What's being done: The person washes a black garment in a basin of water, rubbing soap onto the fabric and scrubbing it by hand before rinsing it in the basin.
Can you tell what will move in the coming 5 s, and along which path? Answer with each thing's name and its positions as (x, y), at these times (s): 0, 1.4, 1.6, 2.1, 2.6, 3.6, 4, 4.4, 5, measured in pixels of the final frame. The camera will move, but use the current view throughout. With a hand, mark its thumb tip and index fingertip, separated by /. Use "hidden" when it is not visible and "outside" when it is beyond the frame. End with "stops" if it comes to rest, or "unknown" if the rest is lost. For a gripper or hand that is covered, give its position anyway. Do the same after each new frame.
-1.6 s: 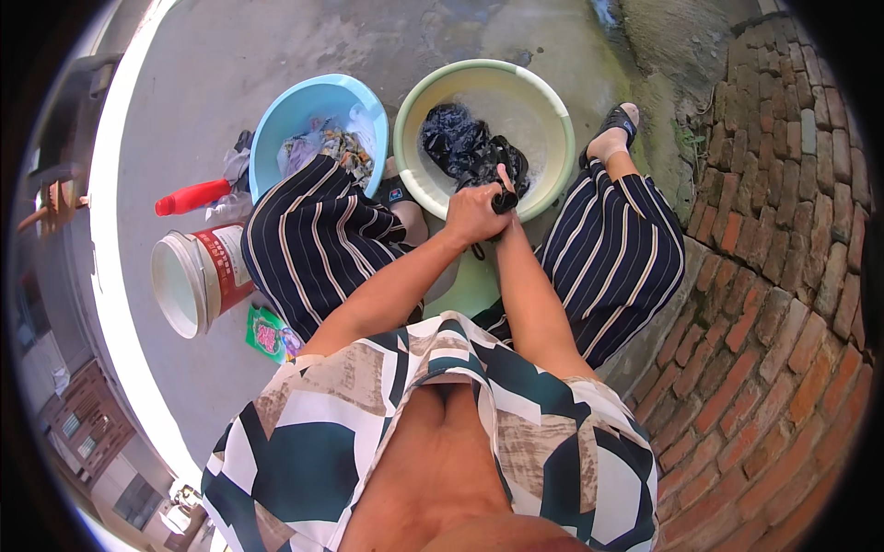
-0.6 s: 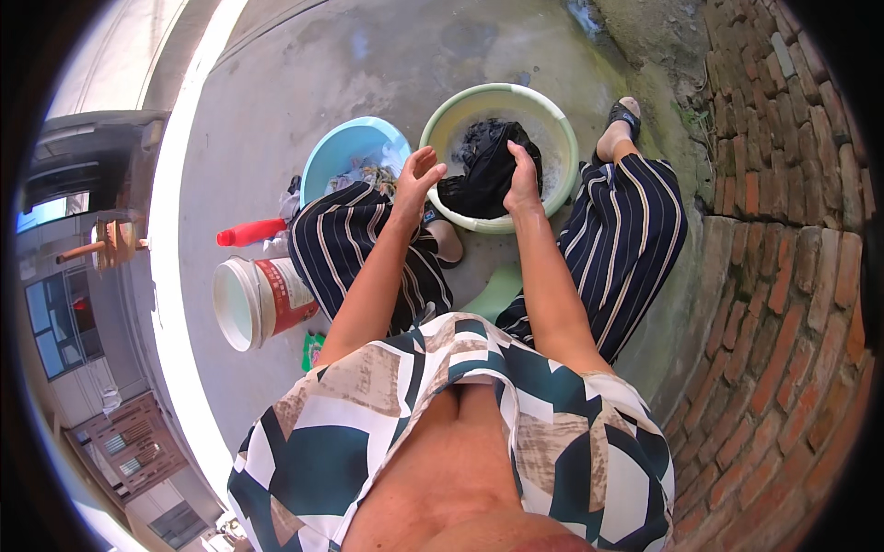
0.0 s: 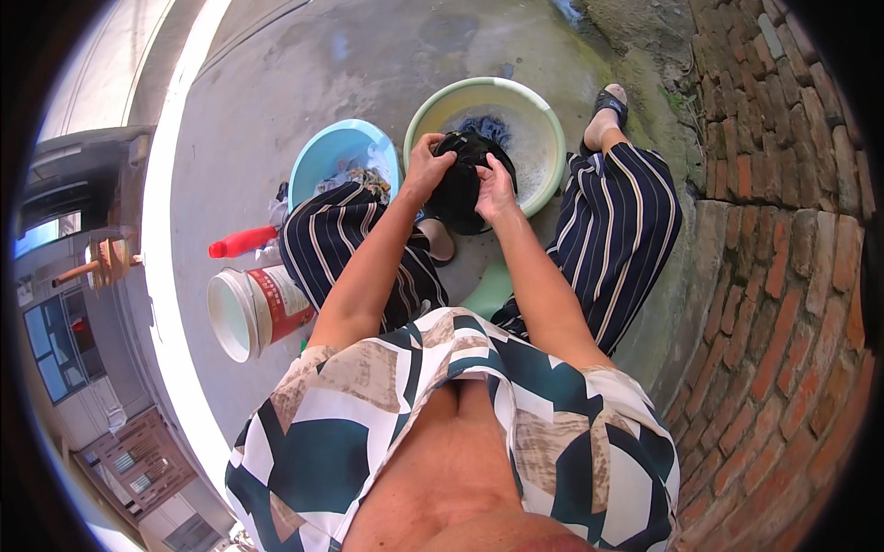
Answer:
black garment: (467, 179) (495, 172) (492, 169) (475, 165) (503, 172) (495, 185) (493, 178) (499, 183) (501, 193)
left hand: (456, 154)/(448, 139) (464, 171)/(467, 165) (465, 163)/(467, 158) (449, 163)/(438, 156) (487, 210)/(480, 196) (465, 168)/(463, 153) (533, 181)/(532, 167) (512, 169)/(506, 170) (506, 159)/(500, 164)
right hand: (486, 157)/(465, 163) (511, 129)/(502, 115) (508, 136)/(494, 109) (487, 132)/(490, 121) (524, 145)/(511, 147) (509, 161)/(514, 142) (524, 148)/(505, 154) (516, 157)/(500, 160) (526, 160)/(510, 157)

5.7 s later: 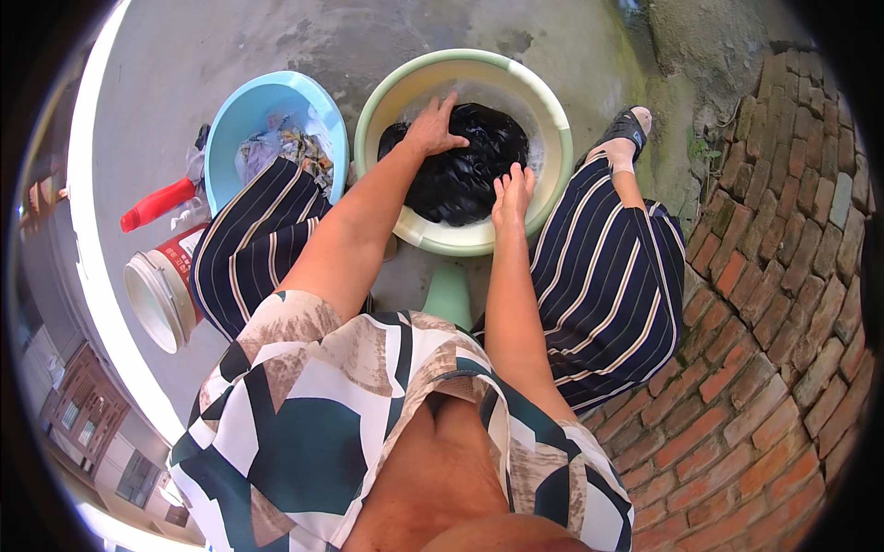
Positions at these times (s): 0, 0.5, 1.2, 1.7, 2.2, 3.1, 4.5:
black garment: (463, 163) (465, 161) (448, 181) (472, 165) (510, 151) (467, 158) (473, 160)
white soap bar: (266, 317) (266, 317) (266, 317) (266, 317) (266, 317) (285, 295) (192, 199)
left hand: (461, 140)/(454, 97) (480, 189)/(465, 186) (428, 146)/(425, 144) (385, 240)/(392, 209) (285, 290)/(281, 288) (300, 292)/(282, 299) (277, 90)/(276, 63)
right hand: (515, 162)/(526, 166) (479, 152)/(467, 148) (476, 161)/(449, 152) (471, 169)/(484, 153) (500, 220)/(497, 197) (456, 206)/(453, 185) (433, 189)/(444, 173)

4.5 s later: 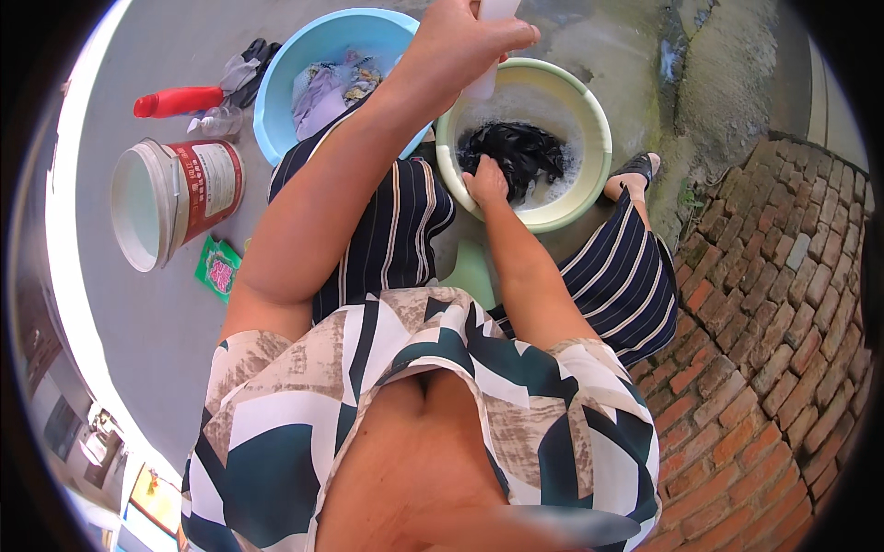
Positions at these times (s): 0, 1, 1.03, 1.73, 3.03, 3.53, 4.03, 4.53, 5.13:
black garment: (512, 156) (549, 180) (547, 181) (530, 156) (537, 166) (553, 172) (535, 155) (542, 158) (533, 166)
white soap bar: (489, 44) (502, 181) (501, 177) (493, 144) hidden hidden (474, 185) (484, 216) (477, 191)
left hand: (539, 29)/(517, 6) (518, 164)/(517, 135) (517, 160)/(518, 132) (499, 113)/(497, 92) (536, 238)/(541, 235) (548, 169)/(545, 151) (507, 130)/(499, 126) (516, 192)/(516, 164) (512, 164)/(510, 157)
right hand: (469, 171)/(482, 160) (593, 174)/(607, 141) (593, 177)/(608, 146) (542, 163)/(549, 154) (562, 153)/(535, 146) (547, 175)/(525, 146) (544, 178)/(529, 160) (553, 188)/(557, 173) (519, 198)/(533, 185)

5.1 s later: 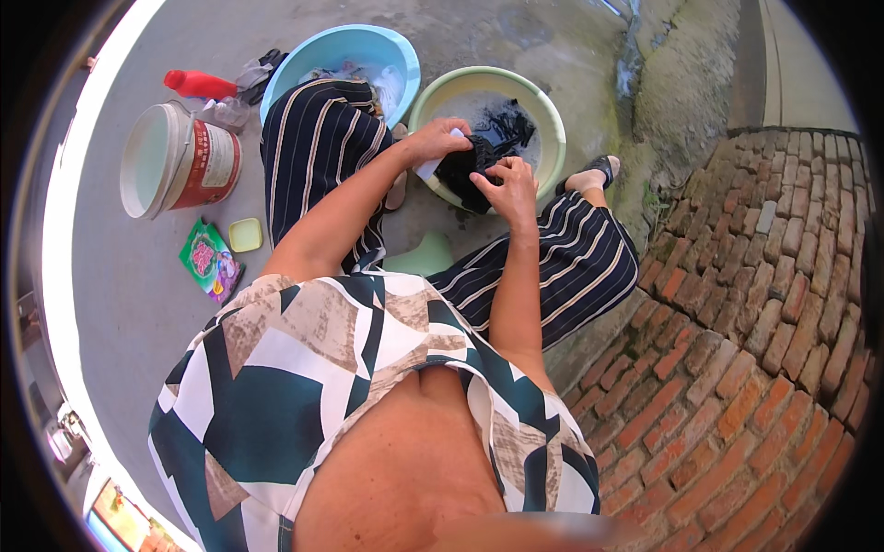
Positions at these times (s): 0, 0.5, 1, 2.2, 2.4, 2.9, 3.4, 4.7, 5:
black garment: (488, 149) (491, 140) (499, 137) (499, 176) (493, 168) (491, 151) (499, 176) (496, 151) (496, 141)
white soap bar: (435, 159) (468, 161) (503, 165) (499, 164) (449, 180) (481, 176) (502, 174) (479, 199) (475, 193)
left hand: (469, 146)/(468, 143) (525, 158)/(518, 145) (514, 163)/(503, 135) (511, 170)/(498, 159) (467, 171)/(456, 163) (509, 163)/(500, 157) (510, 179)/(504, 173) (483, 209)/(494, 200) (514, 179)/(512, 170)
right hand: (476, 177)/(490, 168) (524, 168)/(491, 140) (530, 168)/(500, 146) (543, 181)/(519, 183) (542, 166)/(520, 172) (523, 173)/(495, 167) (551, 178)/(532, 198) (520, 173)/(496, 165) (520, 181)/(497, 165)

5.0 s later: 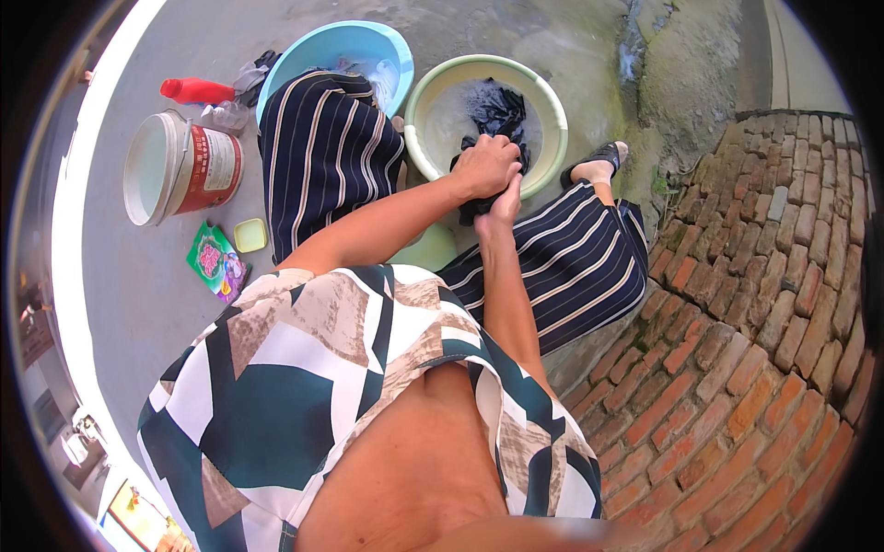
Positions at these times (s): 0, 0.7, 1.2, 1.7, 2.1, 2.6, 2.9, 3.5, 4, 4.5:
black garment: (496, 130) (498, 146) (496, 149) (499, 114) (491, 145) (499, 128) (495, 121) (499, 130) (495, 142) (507, 139)
white soap bar: (476, 184) (468, 173) (461, 181) (512, 155) (452, 162) (465, 180) (503, 150) (466, 183) (451, 186) hidden
left hand: (515, 167)/(514, 159) (496, 141)/(492, 140) (490, 154)/(486, 151) (511, 147)/(517, 137) (468, 135)/(469, 130) (497, 143)/(496, 136) (510, 159)/(502, 137) (489, 159)/(492, 148) (470, 154)/(478, 143) (480, 175)/(488, 167)
right hand: (522, 170)/(499, 154) (525, 156)/(500, 140) (523, 166)/(497, 155) (502, 151)/(492, 138) (523, 154)/(504, 141) (507, 159)/(485, 139) (519, 159)/(491, 142) (498, 147)/(506, 137) (490, 152)/(494, 144) (516, 145)/(484, 139)

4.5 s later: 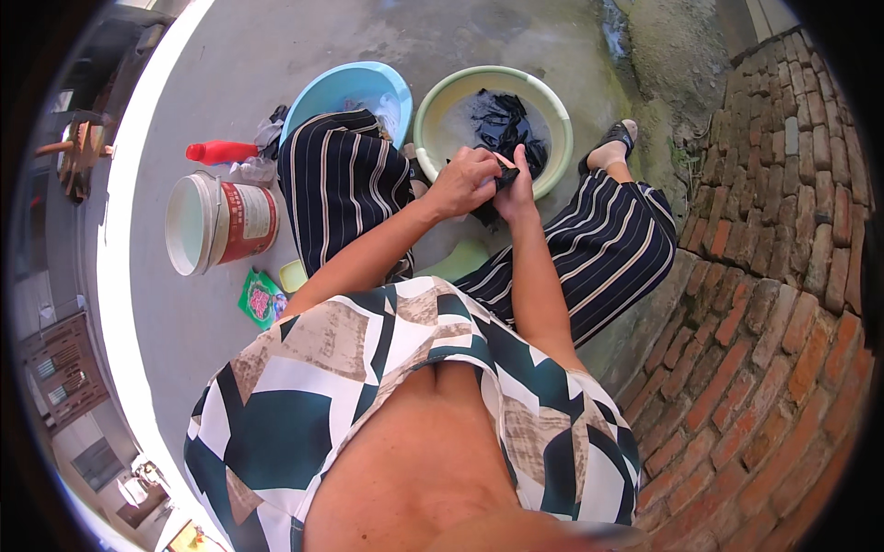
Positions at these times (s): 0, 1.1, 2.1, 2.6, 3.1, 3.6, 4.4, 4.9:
black garment: (506, 141) (501, 156) (514, 169) (515, 192) (511, 178) (517, 183) (509, 154) (502, 151)
white soap bar: hidden hidden (488, 185) (526, 178) (500, 194) (475, 209) (421, 132) (470, 156)
left hand: (486, 181)/(493, 171) (544, 194)/(542, 187) (507, 154)/(505, 151) (535, 175)/(531, 174) (500, 183)/(504, 169) (494, 182)/(484, 179) (459, 100)/(449, 103) (537, 150)/(529, 130)
right hand: (516, 145)/(486, 146) (541, 194)/(515, 186) (548, 175)/(539, 169) (553, 179)/(532, 178) (541, 180)/(528, 169) (549, 178)/(536, 162) (614, 156)/(575, 123) (547, 156)/(518, 137)

